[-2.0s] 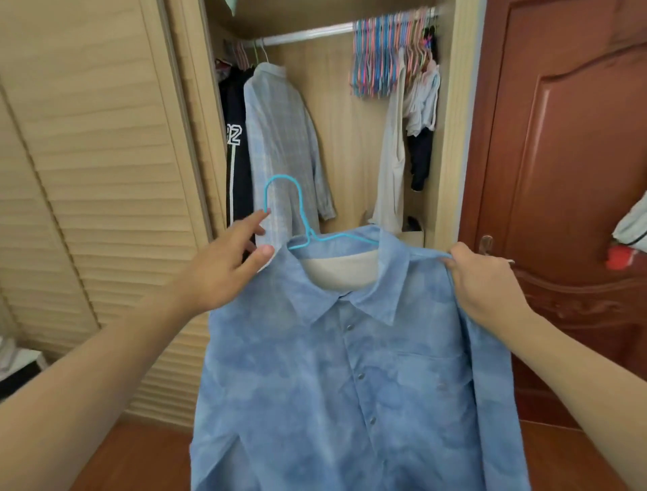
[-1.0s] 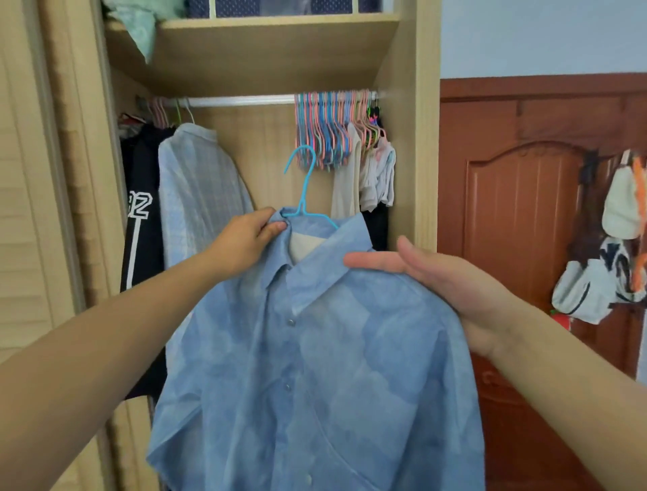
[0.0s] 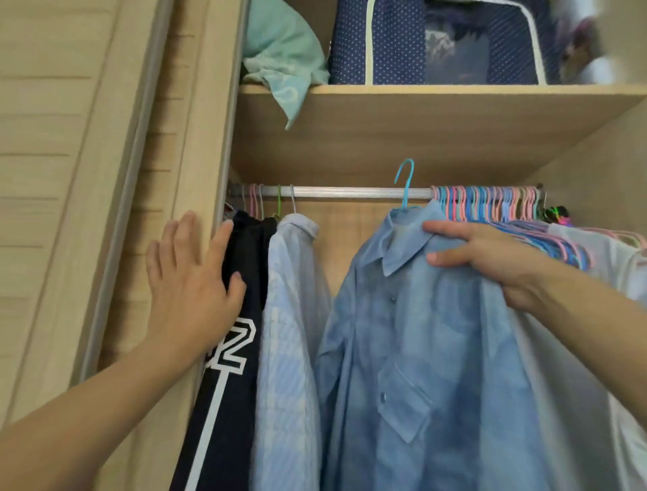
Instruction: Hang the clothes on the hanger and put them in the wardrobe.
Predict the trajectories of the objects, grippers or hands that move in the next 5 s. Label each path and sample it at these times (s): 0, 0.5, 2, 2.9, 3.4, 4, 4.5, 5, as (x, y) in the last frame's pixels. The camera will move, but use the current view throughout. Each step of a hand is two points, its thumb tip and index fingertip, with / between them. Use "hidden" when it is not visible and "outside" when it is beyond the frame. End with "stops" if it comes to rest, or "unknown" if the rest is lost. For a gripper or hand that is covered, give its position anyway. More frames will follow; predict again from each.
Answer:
blue tie-dye shirt: (430, 364) (396, 358) (332, 456) (332, 456) (332, 456) (332, 456) (332, 456) hidden
bright blue hanger: (404, 202) (356, 223) (311, 213) (311, 213) (311, 213) hidden hidden hidden
pink hanger: hidden hidden (409, 206) (337, 253) (281, 257) (429, 452) hidden hidden
left hand: (232, 276)/(225, 227) (220, 277)/(204, 217) (215, 283)/(203, 221) (209, 300)/(213, 240) (193, 311)/(208, 259) outside unknown
right hand: (428, 263)/(417, 228) (374, 256)/(371, 246) (458, 237)/(460, 224) (392, 276)/(388, 276) (280, 282)/(282, 278) outside unknown

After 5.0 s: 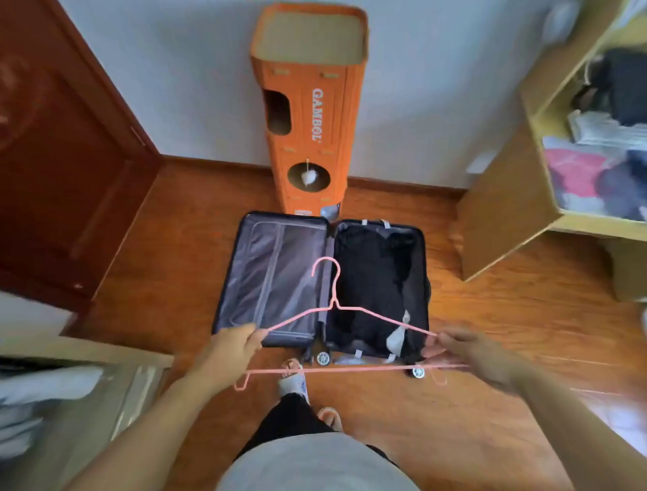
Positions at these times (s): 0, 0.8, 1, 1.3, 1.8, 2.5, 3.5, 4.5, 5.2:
pink hanger: (334, 307) (480, 294) (466, 294) (464, 303) (469, 296) (469, 266) (581, 33) (611, 133) outside
black hoodie with print: (372, 283) (372, 283) (372, 283) (372, 283) (381, 282) (367, 246) (411, 201) (483, 185) (484, 233)
left hand: (262, 330)/(250, 351) (374, 320)/(377, 327) (395, 334)/(391, 333) (393, 321)/(393, 309) (373, 285)/(374, 290) (369, 192)/(378, 182) (397, 172)/(362, 145) outside (513, 247)/(476, 227)
right hand: (432, 333)/(428, 348) (488, 291)/(483, 300) (469, 291)/(465, 295) (466, 300)/(461, 301) (471, 293)/(466, 295) (471, 265)/(461, 256) (548, 10)/(557, 35) (584, 110)/(581, 114) outside

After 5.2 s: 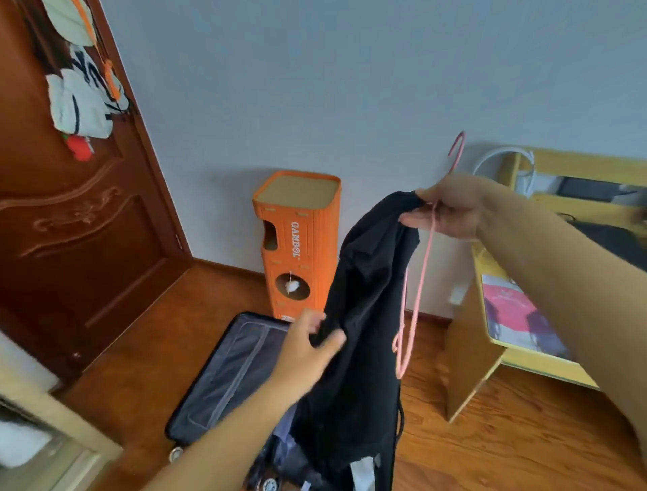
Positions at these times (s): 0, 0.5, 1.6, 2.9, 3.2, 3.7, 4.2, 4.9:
pink hanger: (433, 218) (476, 189) (401, 259) (437, 82) (475, 155) (475, 240) (469, 267) (460, 281)
black hoodie with print: (364, 334) (403, 287) (314, 360) (356, 297) (373, 316) (336, 353) (316, 371) (307, 361)
left hand: (339, 334)/(326, 319) (354, 378)/(351, 372) (319, 278)/(339, 256) (300, 324)/(298, 329) (304, 327)/(314, 319) (311, 327)/(323, 325) (294, 332)/(329, 327) (280, 275)/(304, 287)
right hand: (413, 197)/(406, 201) (456, 159)/(440, 160) (382, 245)/(378, 246) (387, 104)/(370, 96) (439, 175)/(433, 171) (439, 231)/(445, 231) (434, 253)/(440, 253) (425, 271)/(419, 263)

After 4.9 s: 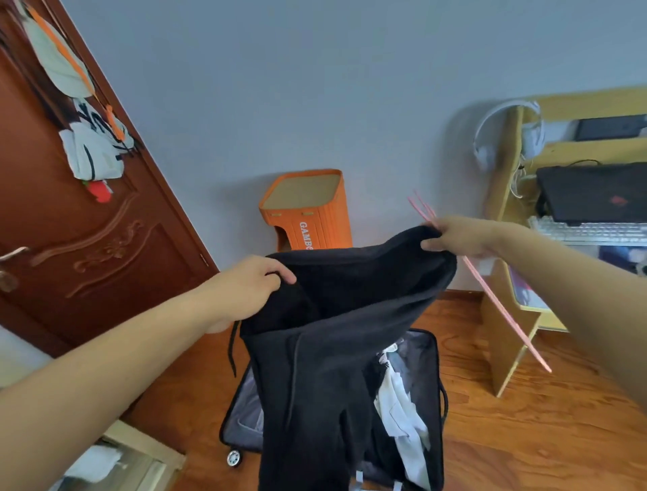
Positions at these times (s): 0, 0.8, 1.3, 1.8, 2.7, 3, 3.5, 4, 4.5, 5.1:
pink hanger: (460, 253) (412, 264) (389, 272) (418, 258) (382, 251) (432, 222) (419, 171) (337, 152) (281, 197) (286, 220)
black hoodie with print: (323, 354) (309, 334) (349, 344) (339, 357) (364, 335) (366, 301) (348, 317) (321, 322) (308, 329) (321, 338)
left hand: (272, 278)/(296, 285) (277, 253)/(292, 239) (320, 243)/(352, 217) (288, 237)/(301, 206) (348, 250)/(353, 206) (343, 224)/(350, 201) (380, 185)/(393, 176) (287, 180)/(315, 148) (227, 219)/(254, 191) (241, 236)/(263, 215)
right hand: (423, 248)/(417, 242) (395, 257)/(409, 286) (384, 270)/(387, 287) (407, 248)/(411, 263) (373, 242)/(375, 273) (423, 209)/(425, 233) (466, 206)/(461, 223) (382, 355)/(390, 345) (479, 263)/(453, 266) (502, 243)/(482, 244)

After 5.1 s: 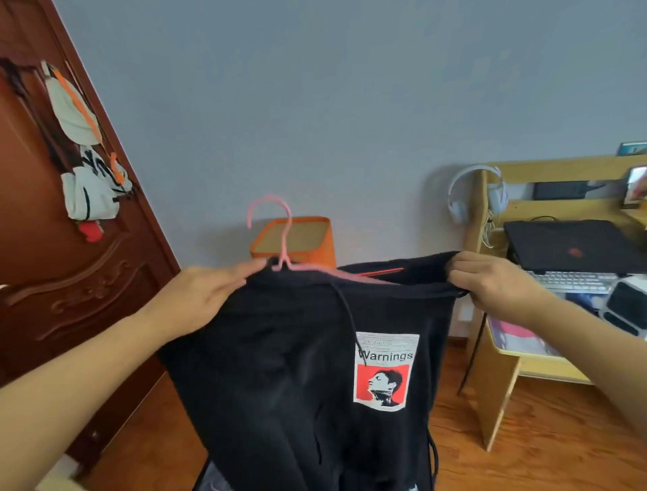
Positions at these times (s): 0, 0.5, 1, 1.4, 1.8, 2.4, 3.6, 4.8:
pink hanger: (284, 263) (319, 252) (338, 204) (342, 222) (304, 272) (302, 219) (293, 246) (300, 245)
black hoodie with print: (313, 375) (320, 372) (337, 345) (315, 350) (323, 378) (298, 330) (299, 384) (321, 374)
left hand: (244, 276)/(265, 259) (273, 265)/(280, 250) (204, 260)/(211, 270) (222, 218)/(229, 227) (262, 283)/(245, 288) (251, 236)/(248, 251) (243, 262)/(238, 282) (243, 270)/(253, 263)
right hand: (472, 287)/(455, 288) (405, 280)/(392, 282) (426, 229)/(406, 232) (432, 254)/(400, 253) (447, 258)/(427, 259) (411, 258)/(405, 258) (408, 249)/(406, 278) (363, 259)/(363, 252)

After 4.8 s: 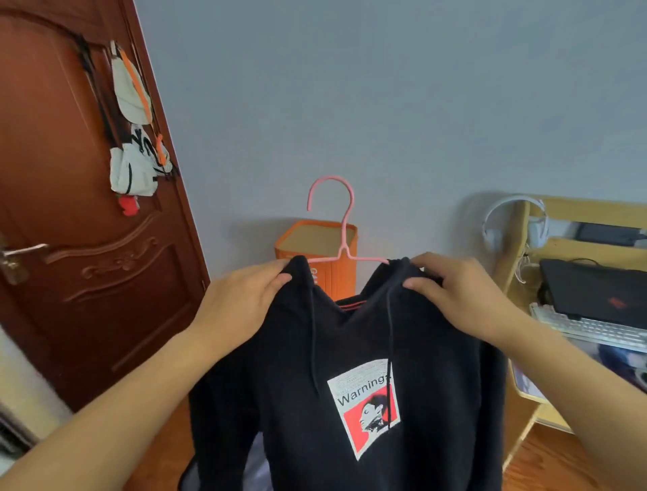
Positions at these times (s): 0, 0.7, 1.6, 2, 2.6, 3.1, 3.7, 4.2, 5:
pink hanger: (344, 254) (30, 268) outside hidden hidden hidden hidden hidden hidden
black hoodie with print: (349, 390) (135, 402) outside hidden hidden hidden hidden hidden hidden
left hand: (284, 271)/(293, 265) outside unknown
right hand: (406, 279)/(406, 271) (139, 304)/(81, 301) outside unknown

